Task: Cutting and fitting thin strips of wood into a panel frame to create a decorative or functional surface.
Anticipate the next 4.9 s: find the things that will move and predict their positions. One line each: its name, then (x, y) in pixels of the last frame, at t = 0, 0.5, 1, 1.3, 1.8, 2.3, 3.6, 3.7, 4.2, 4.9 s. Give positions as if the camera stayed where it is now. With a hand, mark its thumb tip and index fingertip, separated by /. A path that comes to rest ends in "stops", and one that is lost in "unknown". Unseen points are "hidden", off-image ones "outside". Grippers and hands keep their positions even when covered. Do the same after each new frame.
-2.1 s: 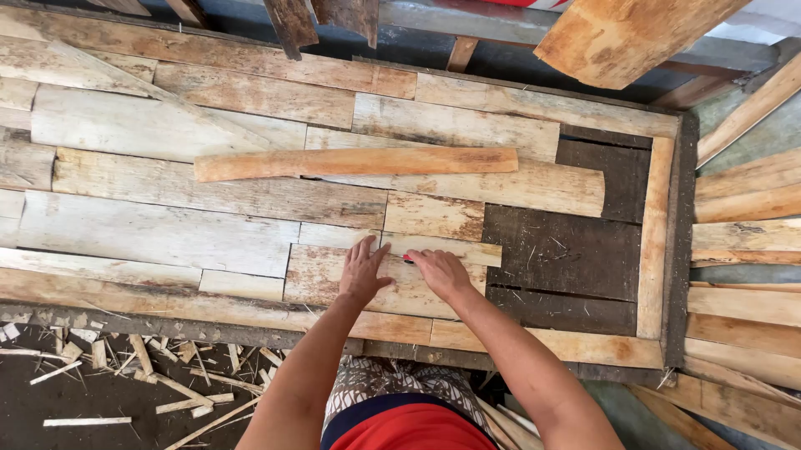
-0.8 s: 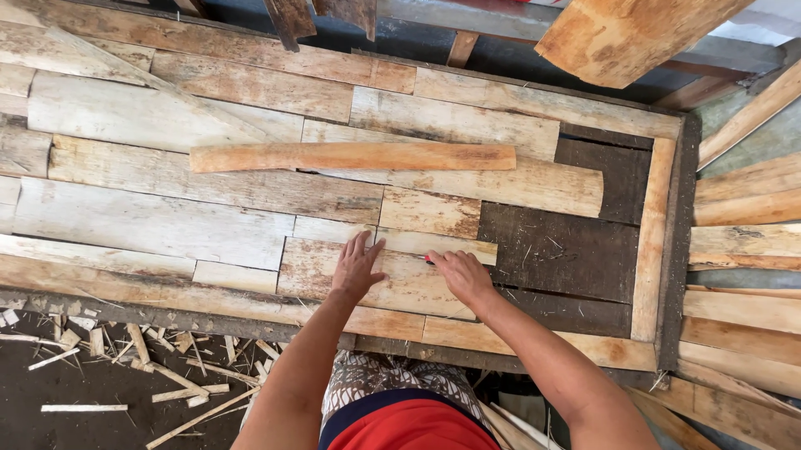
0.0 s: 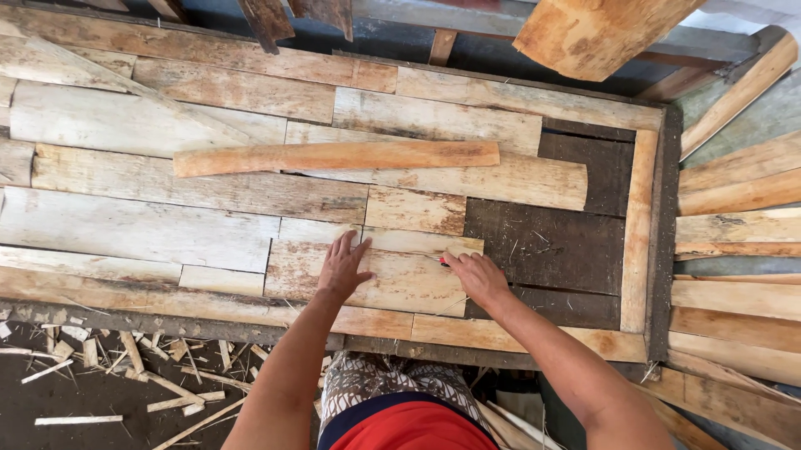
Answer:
red utility knife: (444, 261) (460, 264) (475, 264) (499, 267) (475, 242) (474, 245) (454, 251) (461, 250) (475, 240) (453, 244)
short narrow pale wood strip: (423, 244) (423, 244) (423, 244) (423, 244) (420, 242) (420, 247) (456, 209) (456, 209) (456, 209) (431, 235)
thin wood sliver: hidden hidden hidden hidden hidden hidden (420, 246) (428, 239) (404, 345) (404, 345)
right hand: (473, 272)/(448, 252) (488, 274)/(465, 256) (508, 276)/(481, 257) (523, 277)/(503, 261) (470, 260)/(475, 236) (469, 254)/(470, 237) (456, 261)/(463, 254) (459, 258)/(466, 251) (465, 247)/(472, 242) (451, 255)/(451, 236)

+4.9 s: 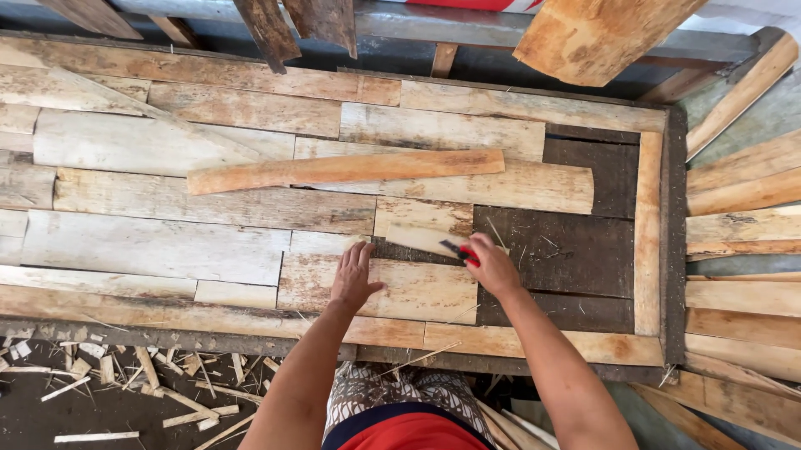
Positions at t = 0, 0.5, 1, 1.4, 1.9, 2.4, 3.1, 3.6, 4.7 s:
red utility knife: (466, 254) (446, 263) (499, 254) (497, 255) (505, 259) (503, 261) (458, 283) (466, 276) (467, 266)
short narrow pale wood strip: (443, 245) (431, 253) stops
left hand: (385, 285)/(370, 242) (384, 285)/(377, 247) (385, 284)/(377, 246) (386, 284)/(377, 245) (387, 285)/(378, 246) (388, 287)/(379, 248) (389, 287)/(379, 248) (373, 280)/(395, 252) (446, 292)/(427, 250)
right hand: (464, 265)/(463, 246) (449, 274)/(445, 254) (490, 256)/(501, 252) (485, 259)/(495, 262) (490, 259)/(497, 255) (488, 265)/(496, 262) (457, 293)/(463, 266) (466, 284)/(468, 263) (465, 276)/(466, 257)

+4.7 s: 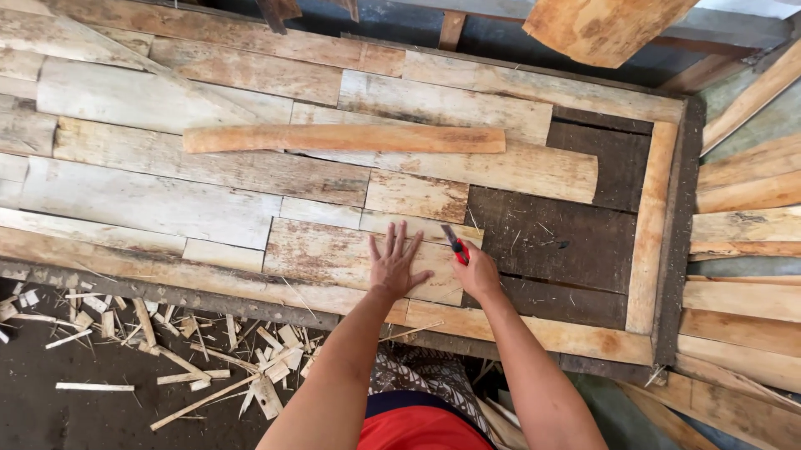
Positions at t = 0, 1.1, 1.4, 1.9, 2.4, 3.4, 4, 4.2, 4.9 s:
red utility knife: (459, 250) (476, 277) (477, 277) (477, 280) (467, 291) (437, 302) (440, 296) (439, 322) (437, 347)
left hand: (435, 274)/(420, 230) (429, 295)/(417, 238) (428, 293)/(417, 238) (428, 291)/(418, 240) (428, 291)/(419, 240) (429, 289)/(420, 238) stops
right hand: (456, 259)/(458, 241) (457, 281)/(462, 276) (459, 281)/(464, 276) (459, 283)/(462, 277) (456, 290)/(462, 287) (437, 309)/(436, 300) (447, 299)/(448, 293) (438, 323)/(440, 319) (430, 361)/(426, 356)

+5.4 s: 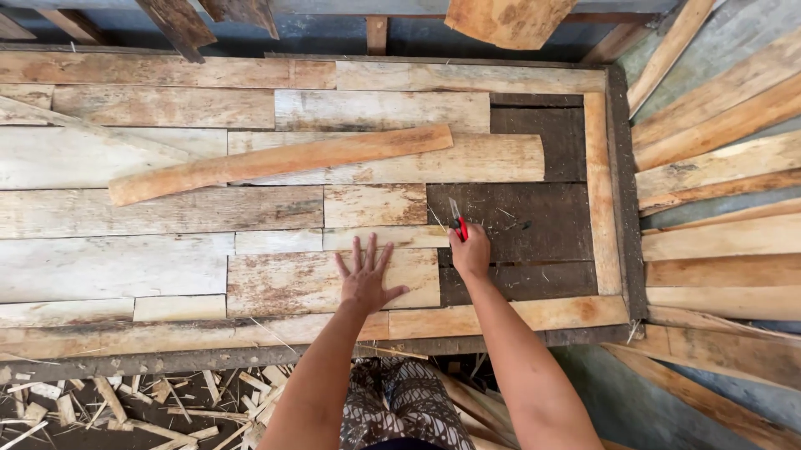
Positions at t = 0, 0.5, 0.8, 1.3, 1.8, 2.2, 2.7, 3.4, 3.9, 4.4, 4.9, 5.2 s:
red utility knife: (461, 226) (458, 218) (441, 305) (423, 240) (375, 203) (372, 213) (391, 196) (462, 237) (435, 245) stops
left hand: (410, 290)/(390, 242) (411, 288)/(391, 241) (413, 286)/(394, 241) (405, 274)/(388, 240) (405, 273)/(387, 230) (408, 268)/(386, 225) (403, 253)/(397, 226) (408, 237)/(404, 221) (409, 241)/(411, 222) stops
right hand: (449, 230)/(458, 228) (444, 223)/(452, 228) (428, 315)/(434, 320) (419, 244)/(422, 238) (379, 211)/(380, 198) (376, 219)/(379, 205) (387, 203)/(386, 202) (456, 245)/(455, 241) (433, 266)/(444, 233) (431, 265)/(442, 232) stops

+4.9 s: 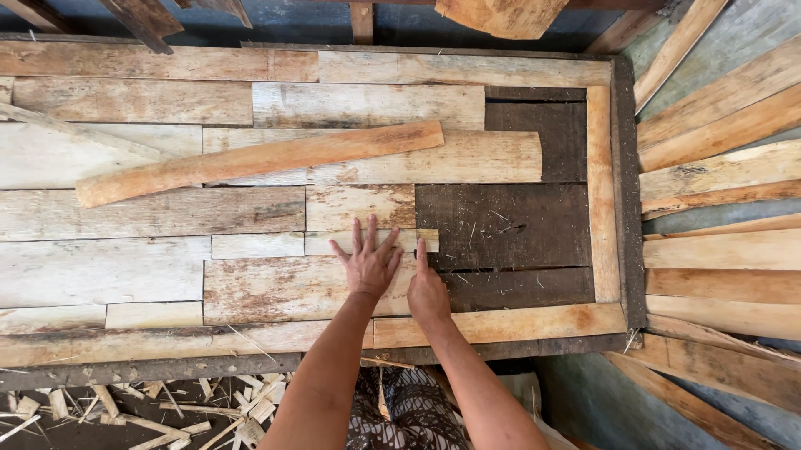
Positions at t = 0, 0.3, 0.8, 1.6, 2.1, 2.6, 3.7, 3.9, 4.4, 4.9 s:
red utility knife: (419, 252) (418, 255) (418, 257) (418, 268) (424, 277) (420, 256) stops
right hand: (417, 275)/(426, 239) (414, 276)/(426, 241) (416, 281)/(427, 244) (415, 289)/(426, 252) (421, 299)/(433, 262) (417, 274)/(428, 239) stops

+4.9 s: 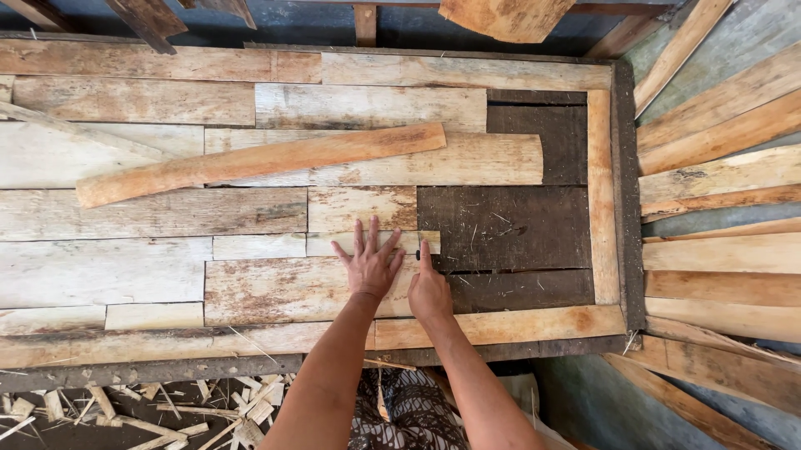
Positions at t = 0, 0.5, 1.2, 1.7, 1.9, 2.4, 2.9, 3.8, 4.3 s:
red utility knife: (421, 254) (420, 263) (421, 278) (423, 254) (422, 253) (422, 253) (420, 265) (424, 255) (420, 250)
right hand: (417, 274)/(430, 239) (417, 284)/(430, 249) (420, 301)/(431, 261) (420, 272)/(430, 237) (420, 271)/(432, 237) (417, 272)/(432, 238) (417, 286)/(429, 248) (421, 275)/(433, 242) (416, 271)/(430, 235)

